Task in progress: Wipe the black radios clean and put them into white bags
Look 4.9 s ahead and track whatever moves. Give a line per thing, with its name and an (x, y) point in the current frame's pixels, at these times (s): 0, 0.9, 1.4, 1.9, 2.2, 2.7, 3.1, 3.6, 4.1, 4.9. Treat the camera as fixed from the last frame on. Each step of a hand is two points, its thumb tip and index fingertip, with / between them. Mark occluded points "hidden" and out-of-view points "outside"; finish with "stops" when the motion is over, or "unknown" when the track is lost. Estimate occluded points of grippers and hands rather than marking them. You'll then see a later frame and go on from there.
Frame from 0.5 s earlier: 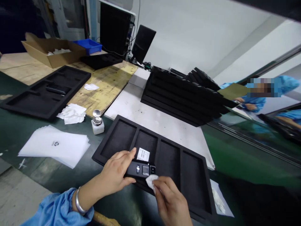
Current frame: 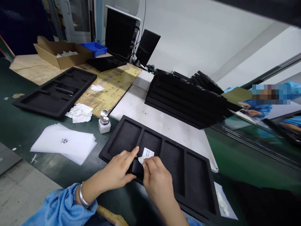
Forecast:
black radio: (136, 168) (147, 166) (145, 165) (145, 168) (145, 167) (146, 167) (145, 167) (141, 170) (146, 167) (138, 167)
white wipe: (142, 161) (160, 183) outside stops
off-white cloth: (222, 205) (222, 205) (227, 197) (191, 178) (166, 165) (160, 175) (158, 166) (142, 161) (171, 187) (233, 179)
left hand: (132, 175)/(139, 146) (135, 168)/(139, 147) (137, 171)/(141, 152) (139, 173)/(142, 154) (142, 175)/(143, 155) (142, 176)/(142, 155) (143, 176)/(142, 156) (143, 177)/(141, 155) (145, 180)/(145, 156) (138, 156)/(149, 170)
right hand: (147, 166)/(142, 167) (181, 199)/(175, 196) (236, 209)/(237, 204) unknown

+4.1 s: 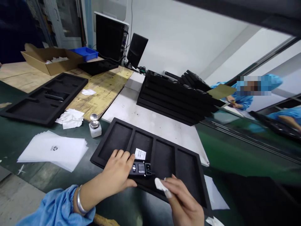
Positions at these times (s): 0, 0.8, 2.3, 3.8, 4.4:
black radio: (137, 168) (126, 169) (141, 188) (130, 177) (125, 177)
white wipe: (214, 222) (214, 222) (146, 159) (149, 162) (131, 184)
off-white cloth: (161, 185) (218, 172) (224, 197) stops
left hand: (136, 181)/(135, 157) (126, 157)/(138, 170) (137, 167)/(145, 177) (126, 163)/(137, 173) (121, 161)/(132, 175)
right hand: (162, 189)/(156, 184) (227, 182)/(220, 171) (156, 181)/(147, 172) (159, 167)/(156, 160) (145, 191)/(135, 190)

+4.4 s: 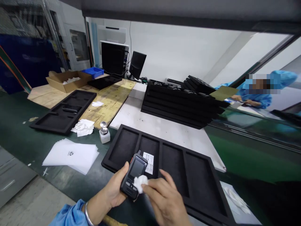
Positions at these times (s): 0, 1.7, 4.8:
black radio: (134, 176) (154, 184) (110, 166)
white wipe: (140, 183) outside outside
off-white cloth: (238, 201) (255, 205) hidden
translucent white bag: (71, 154) (71, 154) (62, 158)
left hand: (129, 162)/(141, 175) (149, 166)/(162, 186) (85, 156)/(86, 159)
right hand: (153, 189)/(143, 188) (255, 203)/(246, 201) (109, 173)/(117, 157)

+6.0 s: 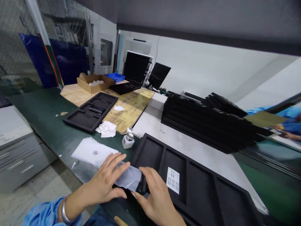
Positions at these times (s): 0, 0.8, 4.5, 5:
translucent white bag: (120, 176) (198, 198) hidden outside
black foam tray: (187, 187) (187, 187) hidden outside
left hand: (126, 189)/(130, 166) (183, 157)/(185, 154) unknown
right hand: (136, 189)/(138, 169) (159, 196)/(172, 174) unknown

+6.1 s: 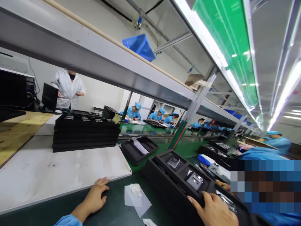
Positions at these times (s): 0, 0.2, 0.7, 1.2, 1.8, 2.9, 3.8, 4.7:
white wipe: (150, 223) (150, 223) (150, 223) (150, 223) (150, 223) (150, 223) outside (69, 213)
black foam tray: (207, 190) (209, 192) (184, 208) outside outside stops
black radio: (174, 163) (174, 163) (143, 174) outside outside outside outside outside
black radio: (195, 181) (195, 181) (168, 196) outside outside outside outside outside
black radio: (227, 202) (227, 202) (204, 220) outside outside outside stops
black radio: hidden hidden hidden outside outside outside (107, 220) (107, 220)
left hand: (103, 199)/(110, 190) (99, 205)/(104, 195) (88, 199)/(91, 198) unknown
right hand: (193, 195)/(202, 195) (191, 193)/(199, 196) (175, 225)/(183, 222) unknown

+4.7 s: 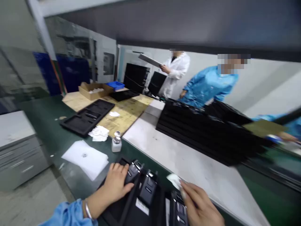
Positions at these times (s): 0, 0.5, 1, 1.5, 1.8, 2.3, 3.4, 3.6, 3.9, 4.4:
white wipe: (174, 181) (111, 139) (116, 141) (134, 156) (158, 190) (177, 223) (163, 212) (162, 215) (171, 208) (124, 186)
black radio: (133, 173) (122, 163) (129, 174) (129, 174) (129, 174) (129, 174) (131, 173) (134, 173) (127, 179) (117, 187)
left hand: (131, 182)/(129, 165) (130, 184)/(127, 165) (121, 223)/outside unknown
right hand: (185, 193)/(180, 184) (119, 141)/(114, 140) (122, 141)/(119, 141) (144, 158)/(139, 154) (165, 195)/(164, 189) outside/(183, 225) (169, 221)/(166, 214) (170, 225)/(165, 214) (180, 217)/(173, 205) (138, 186)/(126, 182)

